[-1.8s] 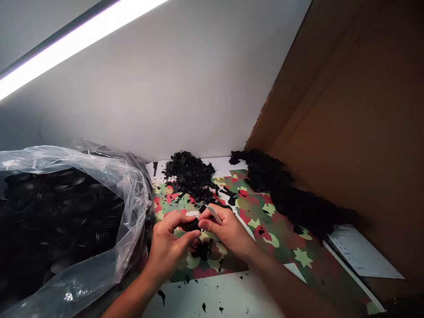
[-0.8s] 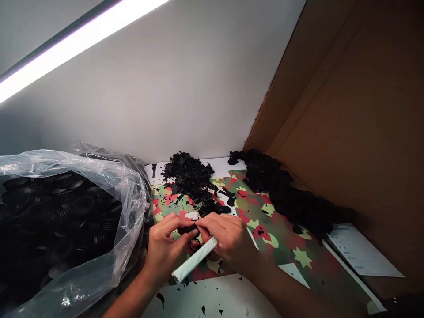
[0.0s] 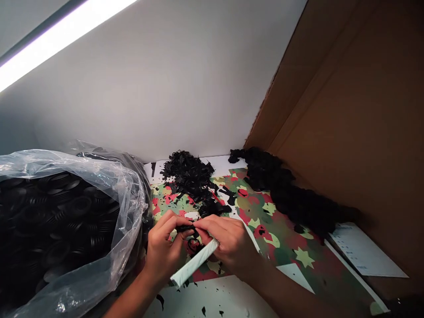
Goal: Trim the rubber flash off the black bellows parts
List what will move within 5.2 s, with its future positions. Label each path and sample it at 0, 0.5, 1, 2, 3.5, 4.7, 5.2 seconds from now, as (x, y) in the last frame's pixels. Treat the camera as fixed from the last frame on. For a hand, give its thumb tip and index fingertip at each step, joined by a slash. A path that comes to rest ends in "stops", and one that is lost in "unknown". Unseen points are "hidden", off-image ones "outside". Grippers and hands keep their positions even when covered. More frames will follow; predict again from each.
white tape-wrapped trimming blade: (195, 262) (222, 204) (228, 202) (214, 208) (222, 267) (226, 229) (227, 223)
black rubber bellows: (185, 228) (181, 228) (179, 221) hidden hidden hidden hidden
black rubber bellows: hidden hidden hidden (209, 212) (186, 226) (186, 218) (187, 220)
left hand: (188, 225)/(192, 228) (187, 227)/(185, 228) (175, 212)/(186, 208) (162, 239)/(169, 219) (194, 230)/(194, 225) (193, 219)/(188, 212) (195, 221)/(192, 214)
right hand: (201, 227)/(192, 229) (216, 204)/(213, 206) (216, 196)/(210, 205) (215, 217)/(224, 217) (197, 225)/(192, 232) (200, 214)/(196, 219) (199, 216)/(196, 223)

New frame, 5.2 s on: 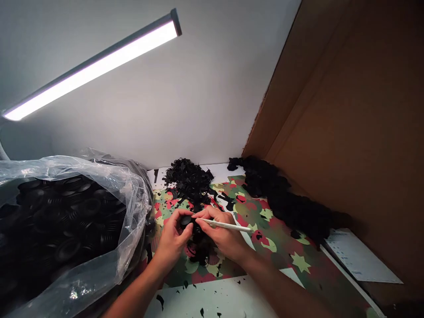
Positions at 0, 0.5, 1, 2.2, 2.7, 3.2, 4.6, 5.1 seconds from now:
white tape-wrapped trimming blade: (225, 225) (209, 240) (197, 232) (211, 265) (201, 268) (218, 227) (235, 237) (211, 244)
black rubber bellows: (187, 222) (189, 223) (191, 223) (188, 227) (188, 233) (186, 225) (187, 223) (187, 230)
left hand: (195, 223)/(192, 217) (195, 226)/(195, 218) (197, 226)/(196, 218) (195, 228)/(193, 226) (194, 232)/(197, 233) (193, 227)/(191, 222) (196, 228)/(192, 218) (196, 234)/(196, 227)
right hand: (199, 219)/(196, 225) (198, 216)/(192, 218) (200, 217)/(198, 223) (199, 222)/(193, 222) (199, 227)/(196, 236) (206, 211)/(207, 215) (208, 215)/(202, 232) (193, 226)/(190, 228)

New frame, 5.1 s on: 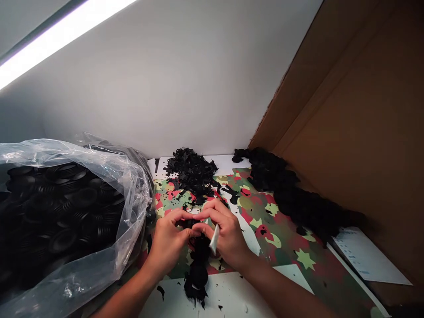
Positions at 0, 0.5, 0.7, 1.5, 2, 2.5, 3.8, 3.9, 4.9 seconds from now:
white tape-wrapped trimming blade: (215, 239) (205, 236) (218, 223) (218, 236) (214, 250) (219, 212) (262, 224) (258, 222) (235, 253)
black rubber bellows: (189, 223) (193, 222) (196, 220) (194, 216) (193, 219) (195, 218) (192, 209) stops
left hand: (198, 228)/(199, 220) (201, 226)/(201, 220) (202, 221)/(201, 221) (200, 221)/(196, 212) (199, 223)/(195, 214) (199, 223)/(192, 217) (191, 211)/(185, 207) (191, 212)/(185, 207) (193, 215)/(186, 207)
right hand: (195, 220)/(193, 221) (206, 218)/(203, 225) (206, 219)/(206, 221) (202, 214)/(195, 213) (206, 217)/(197, 219) (220, 196)/(214, 199) (259, 217)/(210, 222) (259, 217)/(210, 225) (203, 225)/(198, 230)

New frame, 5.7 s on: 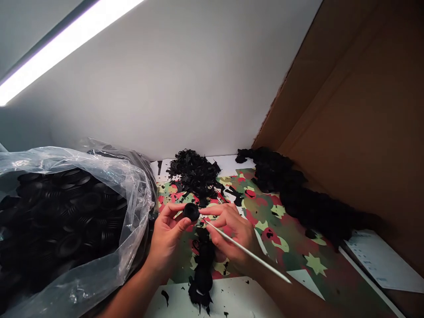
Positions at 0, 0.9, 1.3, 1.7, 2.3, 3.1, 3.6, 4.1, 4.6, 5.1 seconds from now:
white tape-wrapped trimming blade: (246, 251) (238, 262) (247, 247) (242, 244) (208, 263) (214, 268) (209, 243) (216, 260) (204, 265) (247, 217)
left hand: (192, 217)/(186, 209) (197, 219)/(187, 213) (192, 214)/(186, 209) (194, 218)/(188, 209) (201, 224)/(193, 213) (191, 220)/(187, 210) (196, 223)/(187, 219) (192, 219)/(187, 211) (196, 220)/(190, 211) (198, 225)/(188, 219)
right hand: (210, 225)/(211, 234) (206, 225)/(200, 231) (219, 212)/(210, 215) (219, 214)/(208, 215) (206, 223)/(200, 230) (206, 223)/(197, 222) (221, 207)/(214, 213) (211, 216)/(201, 214) (206, 223)/(199, 228) (226, 201)/(223, 215)

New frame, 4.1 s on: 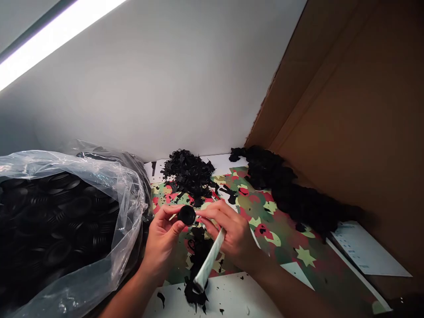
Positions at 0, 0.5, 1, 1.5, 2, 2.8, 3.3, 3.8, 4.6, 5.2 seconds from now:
white tape-wrapped trimming blade: (210, 260) (199, 265) (240, 215) (200, 264) (217, 254) (241, 211) (209, 260) (212, 234) (207, 252) (233, 228)
black rubber bellows: (187, 215) (190, 216) (190, 217) (190, 217) (188, 219) (189, 219) (193, 220) (194, 222) (192, 220) (195, 224)
left hand: (186, 220)/(182, 212) (190, 220)/(184, 212) (192, 225)/(182, 220) (194, 224)/(186, 218) (193, 228)/(184, 223) (189, 222)/(185, 219) (194, 227)/(187, 220) (194, 227)/(188, 221) (197, 229)/(191, 213) (197, 233)/(193, 224)
right hand: (205, 216)/(195, 215) (200, 223)/(193, 228) (220, 201)/(217, 214) (200, 224)/(194, 231) (201, 223)/(197, 229) (220, 200)/(219, 211) (201, 225)/(194, 230) (214, 212)/(211, 219) (200, 225)/(193, 228) (216, 208)/(216, 217)

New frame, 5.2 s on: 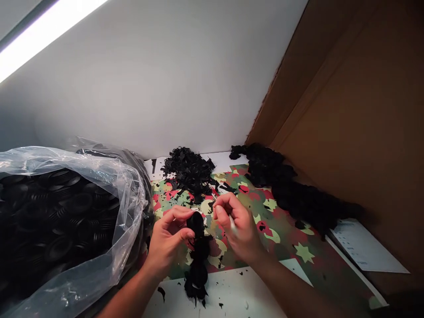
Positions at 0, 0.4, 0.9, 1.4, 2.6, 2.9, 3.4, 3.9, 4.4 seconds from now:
white tape-wrapped trimming blade: (233, 225) (216, 239) (209, 247) (231, 233) (216, 247) (202, 270) (249, 207) (207, 271) (195, 258)
left hand: (197, 229)/(192, 221) (194, 223)/(189, 214) (195, 228)/(195, 220) (187, 223)/(185, 215) (192, 225)/(190, 224) (193, 225)/(193, 224) (192, 225)/(191, 230) (198, 228)/(192, 212) (197, 228)/(189, 214)
right hand: (216, 205)/(216, 214) (200, 220)/(194, 225) (205, 219)/(201, 228) (211, 209)/(209, 221) (208, 215)/(203, 223) (203, 225)/(196, 229) (231, 196)/(229, 207) (203, 226)/(194, 228) (207, 217)/(201, 224)

